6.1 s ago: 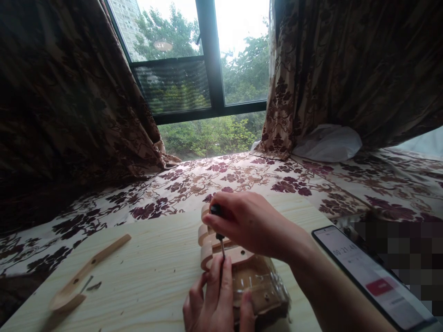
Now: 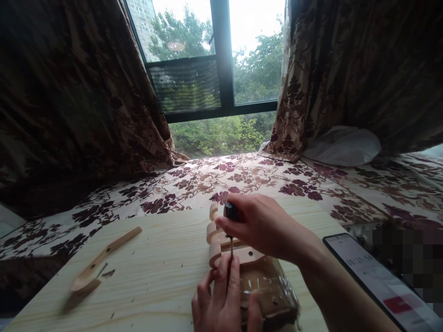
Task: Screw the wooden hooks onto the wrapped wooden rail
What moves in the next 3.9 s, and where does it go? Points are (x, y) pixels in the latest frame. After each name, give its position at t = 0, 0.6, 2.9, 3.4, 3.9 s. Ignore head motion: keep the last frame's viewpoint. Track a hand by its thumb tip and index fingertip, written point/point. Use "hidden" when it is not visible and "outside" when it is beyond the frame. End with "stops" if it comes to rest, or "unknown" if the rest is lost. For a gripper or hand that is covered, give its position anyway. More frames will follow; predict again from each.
small screwdriver with dark handle: (230, 222) (229, 224) (219, 236) (224, 230) (225, 231)
right hand: (219, 222)/(234, 222) (220, 226)/(217, 222) (224, 240)/(225, 242) (222, 225)/(227, 227) (226, 238)/(225, 232)

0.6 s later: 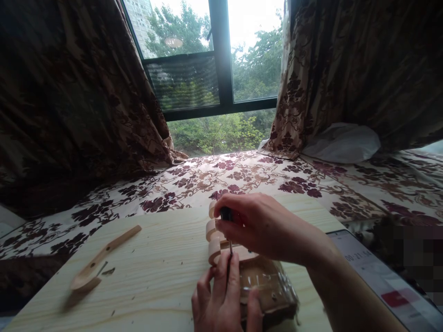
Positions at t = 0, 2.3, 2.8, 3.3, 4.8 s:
small screwdriver with dark handle: (228, 222) (217, 234) (223, 228) (224, 229) (221, 224)
right hand: (219, 224)/(216, 220) (223, 238)/(224, 240) (221, 223)/(226, 225) (224, 236)/(223, 230) (219, 224)/(225, 225)

